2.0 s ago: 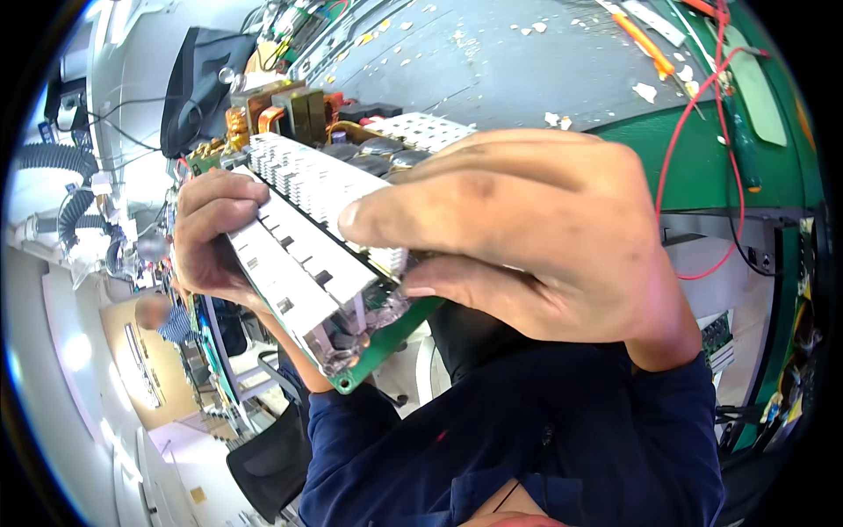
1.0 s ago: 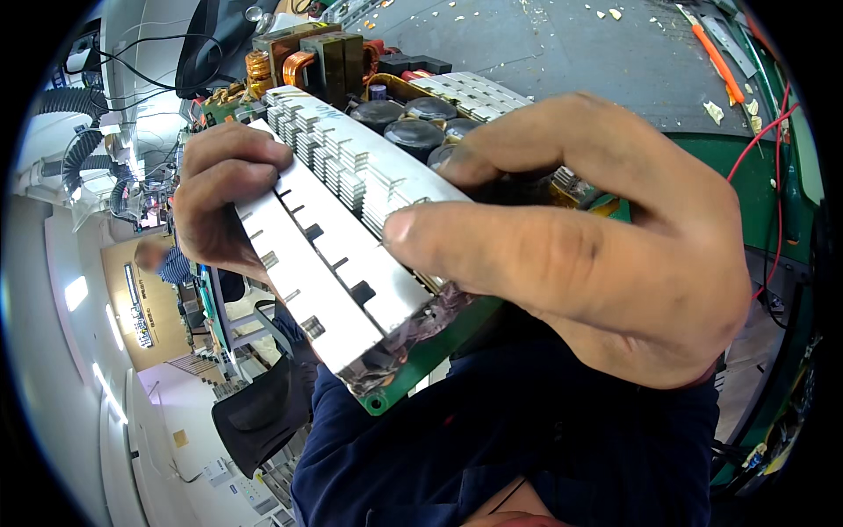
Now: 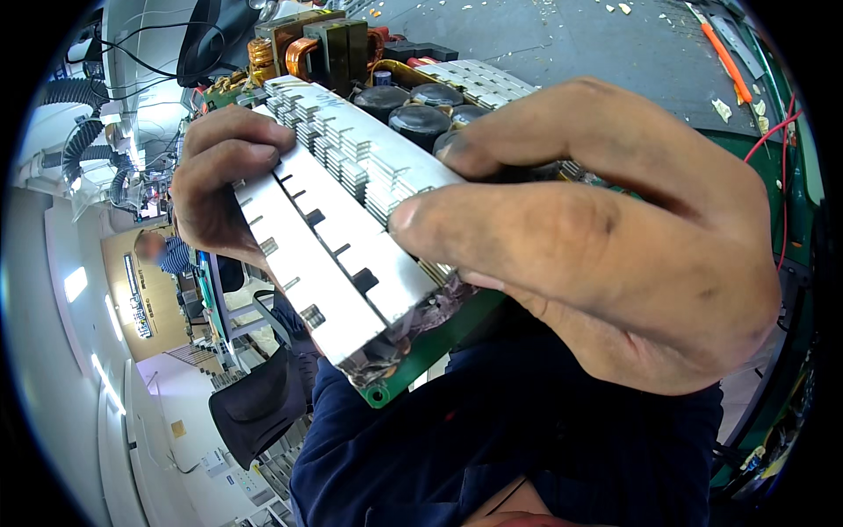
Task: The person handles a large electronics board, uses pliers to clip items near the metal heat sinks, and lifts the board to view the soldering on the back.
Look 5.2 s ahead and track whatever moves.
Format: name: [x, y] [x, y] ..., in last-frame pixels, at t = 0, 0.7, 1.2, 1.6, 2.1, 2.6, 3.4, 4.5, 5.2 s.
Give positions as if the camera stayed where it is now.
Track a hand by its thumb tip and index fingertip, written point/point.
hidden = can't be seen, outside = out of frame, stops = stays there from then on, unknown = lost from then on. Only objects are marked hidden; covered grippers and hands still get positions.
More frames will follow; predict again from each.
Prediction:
left hand: [335, 233]/[255, 147] [329, 243]/[248, 148] [343, 223]/[255, 148] [344, 209]/[262, 149] [344, 236]/[261, 155] [346, 215]/[260, 158] [354, 219]/[275, 164] [350, 235]/[275, 169] [343, 229]/[279, 174]

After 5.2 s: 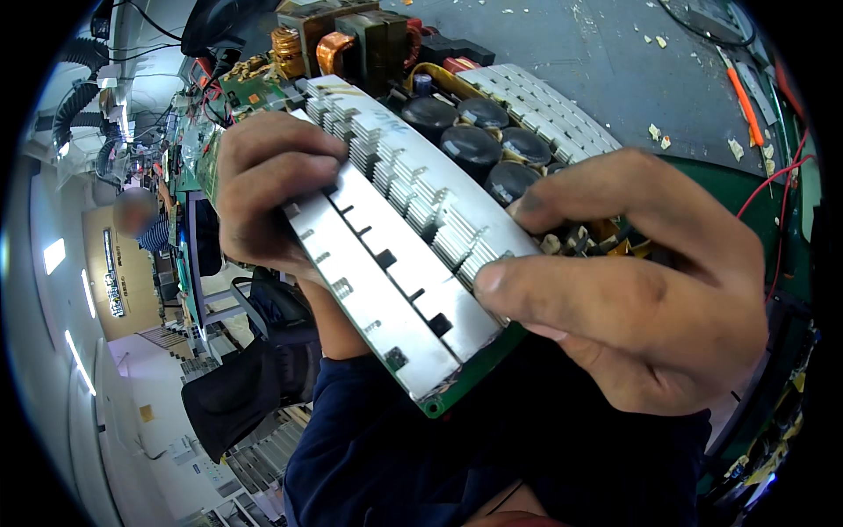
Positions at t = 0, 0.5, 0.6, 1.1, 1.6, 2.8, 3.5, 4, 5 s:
large green circuit board: [441, 165] [441, 155] [440, 148] [461, 143] [461, 133] [480, 92] stops
long finned aluminium heat sink: [421, 182] [419, 233] [428, 223] [461, 222] [498, 141] [562, 116] [404, 76] [376, 114] [419, 141]
left hand: [386, 225]/[314, 153] [442, 237]/[418, 235] [459, 255]/[422, 233] [497, 276]/[456, 239] [507, 262]/[460, 224] [592, 260]/[526, 175] [434, 111]/[423, 51] [412, 144]/[446, 81] [485, 125]/[444, 100]
right hand: [528, 328]/[493, 288] [531, 278]/[495, 252] [535, 256]/[503, 221] [543, 249]/[524, 176] [609, 125]/[574, 55] [659, 100]/[652, 38] [431, 79]/[402, 24] [419, 151]/[393, 114] [626, 234]/[663, 216]

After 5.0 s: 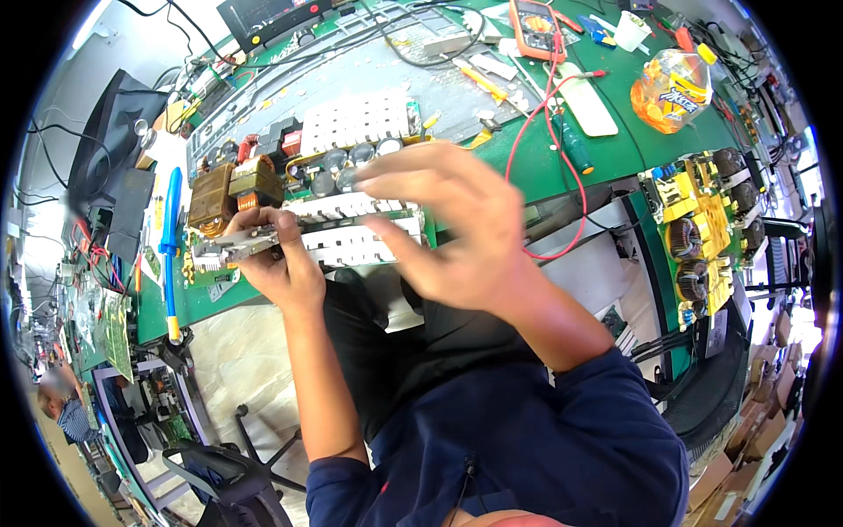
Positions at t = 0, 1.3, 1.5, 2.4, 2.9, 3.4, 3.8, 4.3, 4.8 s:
long finned aluminium heat sink: [250, 241] [352, 194] [353, 196] [333, 209] [328, 189] [388, 172] [377, 184] [371, 186] [360, 192]
left hand: [288, 213]/[259, 207] [368, 216]/[310, 190] [370, 217]/[311, 189] [348, 218]/[295, 196] [297, 251]/[273, 209] [128, 263]/[128, 263] [126, 259]/[125, 252] [119, 249]/[118, 255] [113, 254]/[115, 262]
right hand: [373, 217]/[372, 185] [500, 131]/[506, 125] [500, 132]/[506, 130] [479, 139]/[485, 132] [351, 205]/[352, 174] [389, 198]/[389, 175] [379, 208]/[374, 189] [373, 208]/[367, 190] [364, 213]/[356, 196]

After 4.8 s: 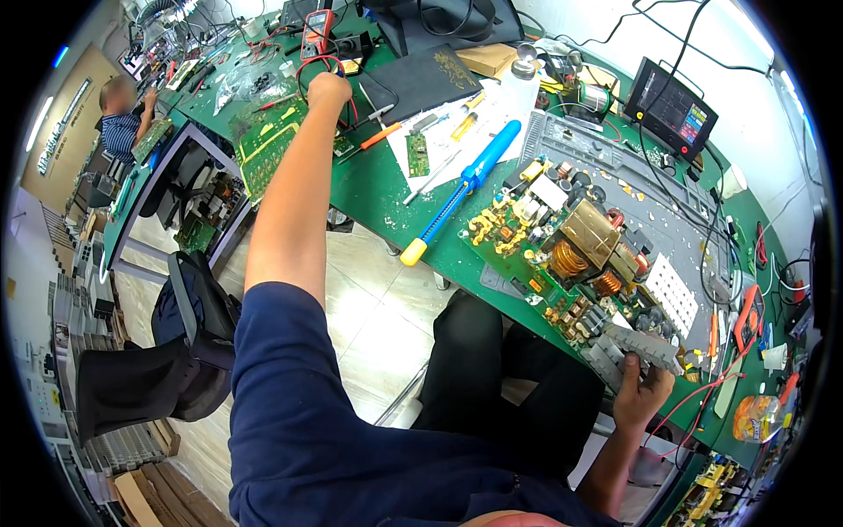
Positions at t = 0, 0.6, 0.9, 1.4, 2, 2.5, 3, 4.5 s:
long finned aluminium heat sink: [641, 344] [641, 341] [637, 341] [635, 343] [630, 344] [629, 338] [634, 316] [621, 298]
blue-handled cutting pliers: hidden [380, 68] [370, 95] hidden hidden [480, 35] [559, 377] [697, 382]
left hand: [341, 79]/[331, 85] [369, 62]/[372, 66] [354, 89]/[351, 78] [406, 87]/[416, 84] [405, 108]/[407, 97] [448, 12]/[456, 9] [584, 379]/[586, 368] [630, 297]/[614, 263]
right hand: [630, 355]/[637, 342] [630, 354]/[637, 342] [627, 353]/[634, 342] [624, 350]/[633, 342] [617, 352]/[629, 340] [617, 348]/[633, 336] [623, 332]/[637, 318] [698, 411]/[689, 379]

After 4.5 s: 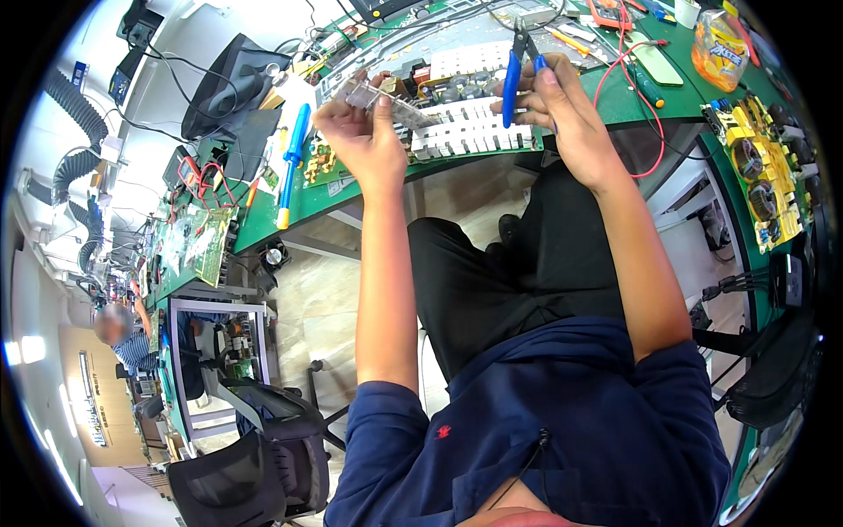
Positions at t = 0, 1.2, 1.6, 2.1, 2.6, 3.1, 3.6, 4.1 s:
blue-handled cutting pliers: [522, 59] [398, 84] [401, 84] [399, 84] [386, 86] stops
left hand: [386, 95]/[340, 97] [368, 107]/[353, 98] stops
right hand: [541, 65]/[518, 69] [390, 97]/[396, 80] [397, 97]/[398, 78] [393, 98]/[396, 78] [366, 105]/[389, 78] [375, 106]/[394, 78] [373, 106]/[391, 74] [364, 107]/[385, 74]

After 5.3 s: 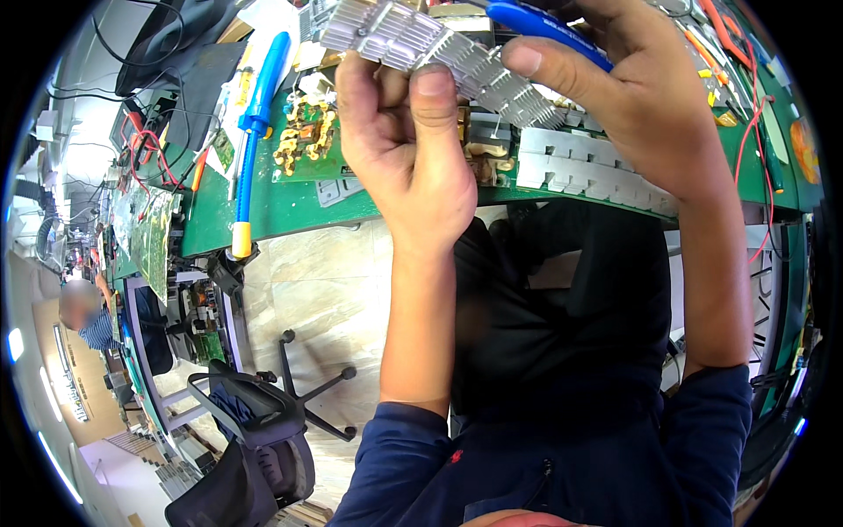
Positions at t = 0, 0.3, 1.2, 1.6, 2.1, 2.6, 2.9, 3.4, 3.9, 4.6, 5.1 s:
blue-handled cutting pliers: [519, 17] [502, 20] [491, 8] [490, 10] [489, 10] [485, 5] [490, 10] [487, 5] outside outside outside
left hand: [429, 59]/[392, 28] [425, 65]/[391, 27] [414, 57]/[389, 23] [416, 56]/[387, 23] [416, 53]/[385, 23] [415, 57]/[386, 27] [416, 58]/[387, 27] [418, 57]/[390, 26] [422, 61]/[382, 17] [425, 56]/[390, 16] [426, 61]/[383, 13]
right hand: [472, 63]/[490, 3] [485, 55]/[483, 12] [465, 34]/[488, 17] [462, 29]/[489, 13] [462, 29]/[493, 16] [459, 27]/[479, 17] [465, 32]/[481, 15] [468, 26]/[478, 12] [462, 16]/[463, 9] [464, 12]/[457, 5] [466, 21]/[458, 4]

